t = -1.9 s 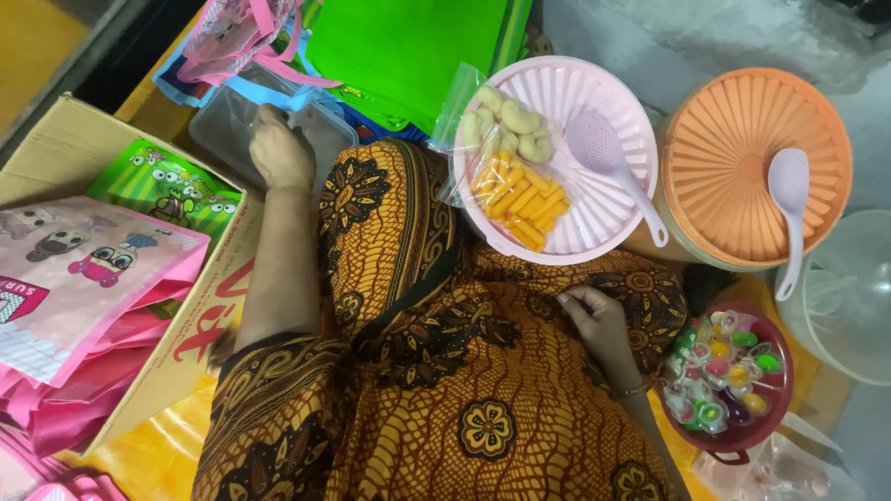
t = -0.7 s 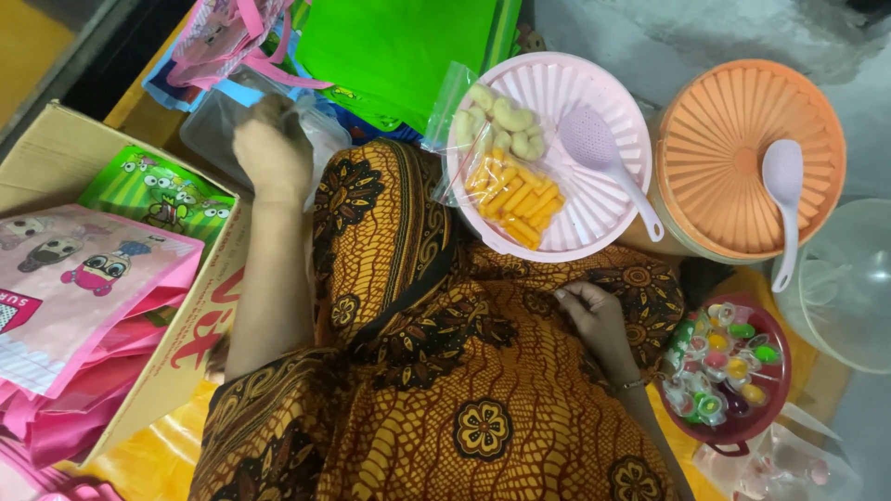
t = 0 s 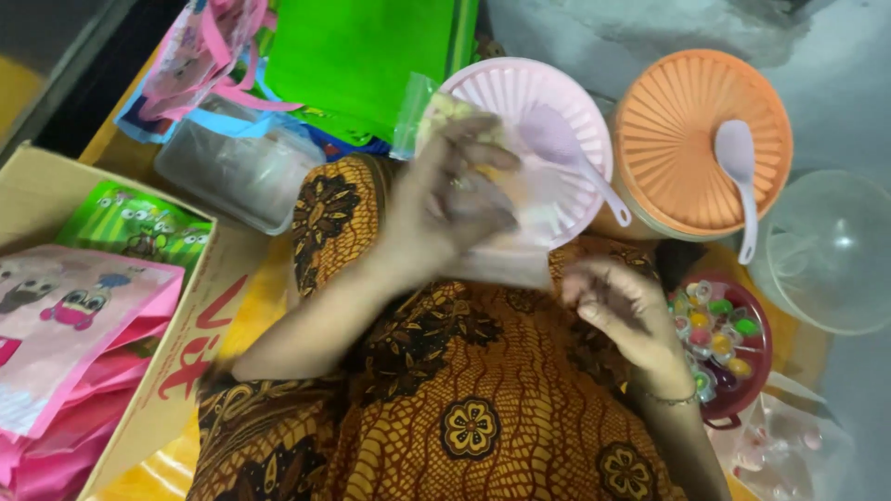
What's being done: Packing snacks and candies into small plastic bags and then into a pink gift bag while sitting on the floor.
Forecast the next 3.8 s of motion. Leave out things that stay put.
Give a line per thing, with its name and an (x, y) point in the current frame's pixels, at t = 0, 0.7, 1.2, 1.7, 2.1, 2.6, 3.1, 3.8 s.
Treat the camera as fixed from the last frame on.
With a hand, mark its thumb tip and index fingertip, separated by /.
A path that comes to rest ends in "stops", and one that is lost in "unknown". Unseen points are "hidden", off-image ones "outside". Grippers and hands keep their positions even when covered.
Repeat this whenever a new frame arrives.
small clear zip bag: (510, 237) (581, 304) (584, 298) (573, 304) (570, 303) (593, 280) (598, 285) (608, 281)
left hand: (514, 221)/(493, 126) (603, 276)/(600, 274) (606, 276)/(598, 273) (607, 280)/(599, 276) (604, 284)/(590, 276) (576, 274)/(567, 271) (579, 275)/(571, 277) (613, 303)/(624, 257)
right hand: (580, 306)/(570, 269) (624, 275)/(618, 299) (618, 278)/(629, 259) (627, 276)/(640, 271) (616, 279)/(628, 297) (643, 270)/(645, 280) (636, 281)/(628, 283) (807, 231)/(803, 230)

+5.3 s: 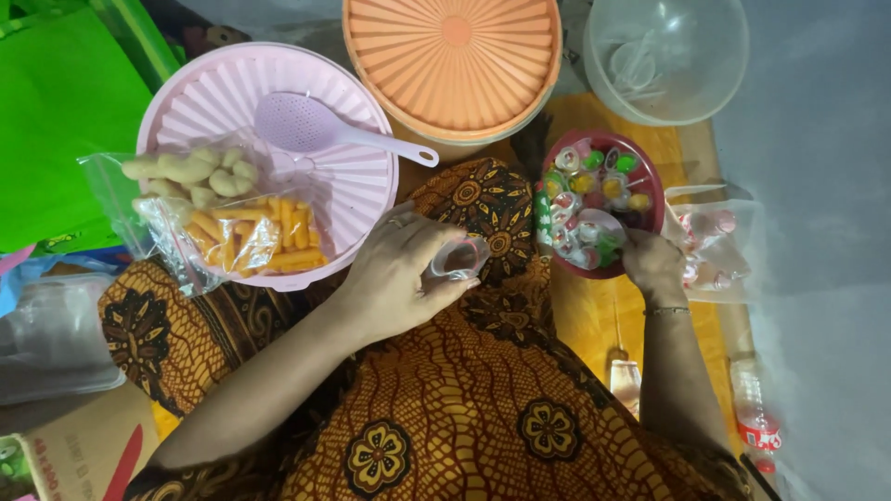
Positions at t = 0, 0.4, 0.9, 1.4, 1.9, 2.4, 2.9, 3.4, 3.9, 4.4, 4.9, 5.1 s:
small clear zip bag: (458, 257) (477, 259) (507, 240) (550, 214) (577, 202) (575, 200) (572, 177) (562, 136) (489, 29) (473, 19) (459, 29) (457, 27)
lilac plastic rice spoon: (614, 237) (616, 231) (611, 238) (649, 225) (666, 200) (661, 201) (672, 179) (665, 125) (573, 9) (546, 12) (525, 58) (536, 54)
red jelly cup: hidden hidden (579, 218) (619, 202) (609, 193) (581, 199) (577, 171) (564, 131) (487, 25) (472, 26) (459, 27) (456, 23)
yellow jelly cup: hidden hidden (584, 232) (626, 222) (627, 210) (600, 213) (599, 191) (587, 144) (510, 21) (491, 25) (489, 39) (506, 40)
green jelly cup: hidden hidden (603, 228) (647, 214) (648, 192) (606, 191) (604, 163) (592, 112) outside outside (488, 11) (509, 12)
left hand: (471, 279)/(466, 237) (488, 280)/(483, 240) (519, 257)/(517, 224) (555, 231)/(553, 193) (592, 232)/(583, 200) (583, 231)/(585, 200) (577, 206)/(590, 159) (568, 159)/(588, 94) (490, 59)/outside (474, 50)/outside (462, 59)/outside (465, 57)/outside
right hand: (625, 238)/(620, 231) (612, 239)/(608, 228) (625, 237)/(618, 228) (668, 229)/(658, 219) (701, 196)/(676, 202) (687, 194)/(669, 206) (699, 174)/(693, 197) (689, 102)/(686, 135) outside/(615, 15) (578, 15)/(589, 41) (539, 68)/(552, 90) (550, 65)/(556, 84)

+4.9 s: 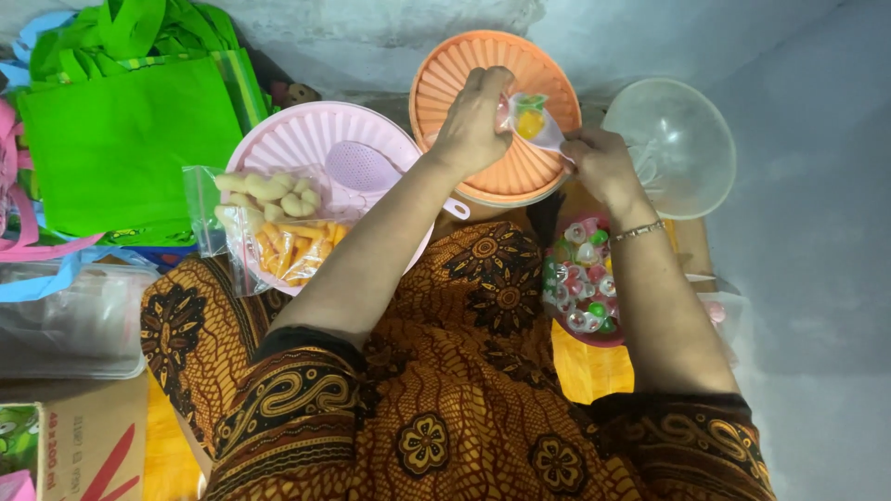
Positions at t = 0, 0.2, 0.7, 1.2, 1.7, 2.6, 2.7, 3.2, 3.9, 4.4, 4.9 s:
small clear zip bag: (504, 113) (502, 111) (504, 109) (510, 108) (521, 103) (519, 101) (518, 104) (521, 123) (528, 127) (544, 141) (522, 226)
lilac plastic rice spoon: (555, 142) (565, 140) (595, 129) (591, 89) (565, 82) (570, 82) (571, 82) (545, 75) (568, 75) (649, 95) (610, 192)
red jelly cup: (504, 111) (502, 108) (502, 105) (507, 111) hidden hidden hidden hidden hidden (495, 155) (480, 226)
yellow jelly cup: (528, 124) (541, 126) (565, 117) (559, 77) (534, 72) hidden hidden hidden hidden (528, 163) (509, 237)
green jelly cup: (530, 103) (546, 107) (571, 96) (565, 52) (542, 45) (519, 94) (518, 98) (518, 123) (535, 128) (549, 145) (531, 225)
left hand: (502, 136)/(512, 86) (505, 134)/(506, 81) (511, 123)/(482, 43) (522, 127)/(499, 49) (534, 123)/(493, 37) (531, 117)/(512, 41) (534, 118)/(509, 43) (550, 146)/(500, 39) (502, 182)/(499, 97) (519, 188)/(512, 159) (491, 256)/(502, 223)
right hand: (566, 151)/(575, 169) (574, 151)/(579, 166) (609, 138)/(609, 156) (607, 98)/(606, 122) (580, 93)/(573, 95) (570, 98)/(579, 99) (553, 93)/(575, 95) (534, 106)/(533, 106) (555, 111)/(556, 119) (610, 120)/(609, 118) (595, 193)/(595, 206)

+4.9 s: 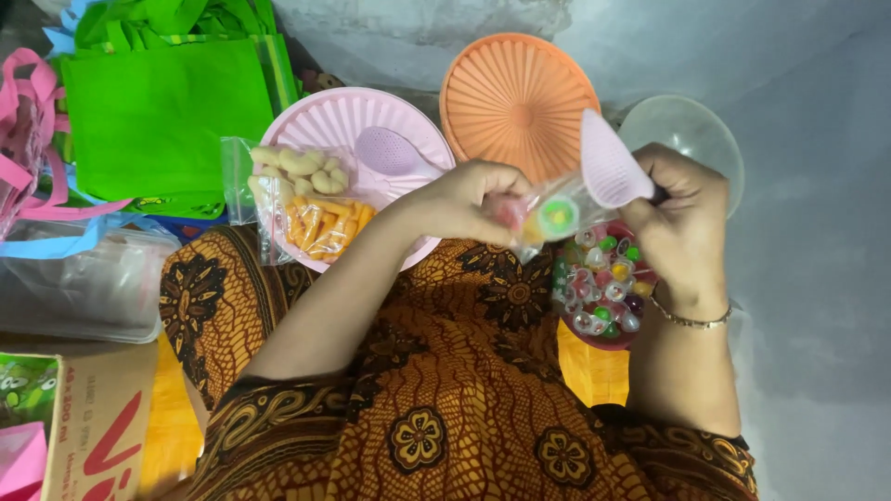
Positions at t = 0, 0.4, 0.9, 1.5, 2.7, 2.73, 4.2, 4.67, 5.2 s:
small clear zip bag: (548, 216) (531, 248) (495, 195) (497, 201) (512, 211) (511, 211) (477, 225) (472, 225) (466, 233)
lilac plastic rice spoon: (638, 186) (607, 241) (664, 298) (623, 323) (631, 329) (628, 328) (577, 185) (570, 185) (555, 190)
red jelly cup: (507, 214) (501, 238) (455, 214) (458, 214) hidden hidden hidden hidden hidden
yellow jelly cup: (535, 227) (513, 230) (484, 234) (486, 240) (496, 244) (496, 244) (452, 257) stops
green jelly cup: (557, 216) (537, 250) (480, 208) (481, 207) (490, 217) (490, 217) (459, 225) (453, 224) (456, 243)
green jelly cup: (603, 315) (603, 315) (603, 315) (604, 308) (616, 290) (612, 289) (518, 179) (505, 182) (495, 194)
left hand: (516, 244)/(529, 213) (532, 274)/(558, 238) (489, 234)/(505, 202) (498, 223)/(510, 182) (509, 224)/(518, 214) (508, 225)/(517, 214) (482, 249)/(499, 235) (476, 251)/(494, 233) (485, 238)/(499, 224)
right hand: (622, 188)/(623, 198) (561, 225)/(582, 236) (667, 302)/(671, 304) (630, 326)/(627, 316) (639, 334)/(636, 328) (637, 332)/(634, 327) (593, 179)/(576, 184) (583, 179)/(565, 182) (577, 190)/(564, 201)

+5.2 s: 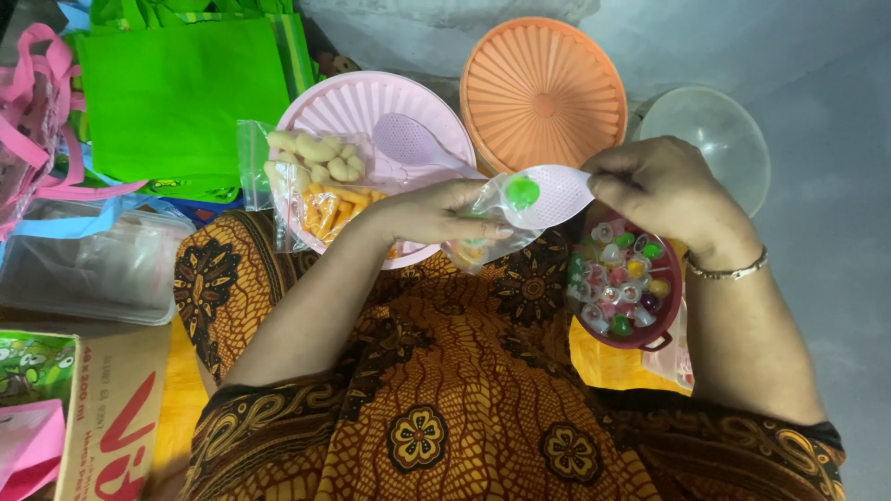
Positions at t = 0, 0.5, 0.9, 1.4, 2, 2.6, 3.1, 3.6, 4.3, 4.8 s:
small clear zip bag: (484, 227) (469, 188) (456, 175) (453, 152) (456, 173) (444, 190) (448, 193) (442, 195) (455, 200) (453, 204)
lilac plastic rice spoon: (578, 185) (532, 156) (487, 148) (607, 139) (565, 129) (573, 141) stops
green jelly cup: (473, 237) (452, 205) hidden hidden hidden hidden hidden hidden hidden hidden
green jelly cup: (522, 191) (480, 159) (455, 157) (446, 147) (450, 165) (439, 189) (446, 196) (444, 208) (455, 209) (453, 213)
left hand: (504, 233)/(518, 219) (482, 171)/(488, 156) (466, 154)/(450, 161) (454, 146)/(451, 120) (456, 172)/(456, 139) (455, 205)/(457, 165) (443, 202)/(441, 199) (441, 194)/(448, 148) (444, 196)/(448, 187) (450, 194)/(454, 191)
right hand: (601, 186)/(587, 197) (545, 157)/(550, 160) (504, 151)/(526, 163) (609, 157)/(626, 129) (545, 139)/(548, 127) (468, 196)/(463, 194) (482, 185)/(472, 185) (468, 201)/(466, 198) (473, 199)/(475, 194) (465, 198)/(465, 187)

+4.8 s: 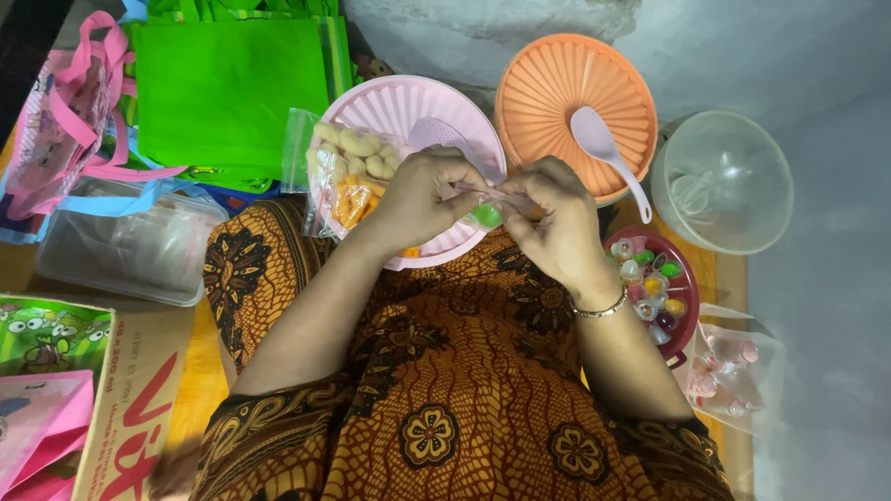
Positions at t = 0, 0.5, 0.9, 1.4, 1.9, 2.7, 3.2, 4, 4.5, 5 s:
small clear zip bag: (486, 207) (485, 207) (484, 208) (475, 206) (479, 207) (488, 209) (492, 207) (483, 210) (486, 231) (479, 175)
green jelly cup: hidden hidden hidden hidden hidden hidden hidden hidden (465, 238) (466, 181)
green jelly cup: (486, 216) (485, 214) (484, 215) (476, 212) (479, 214) (488, 216) (491, 215) (483, 215) (492, 243) (486, 194)
left hand: (483, 198)/(488, 195) (487, 199)/(488, 192) (486, 194)/(488, 195) (475, 194)/(476, 190) (477, 198)/(470, 199) (485, 197)/(484, 197) (490, 195)/(489, 198) (479, 197)/(479, 192) (472, 203)/(472, 202) (430, 124)/(445, 113)
right hand: (498, 202)/(500, 191) (496, 197)/(500, 197) (492, 195)/(496, 202) (492, 196)/(493, 194) (492, 200)/(489, 196) (498, 199)/(498, 201) (505, 196)/(507, 197) (513, 206)/(523, 220) (517, 224)/(540, 241) (511, 170)/(509, 179)

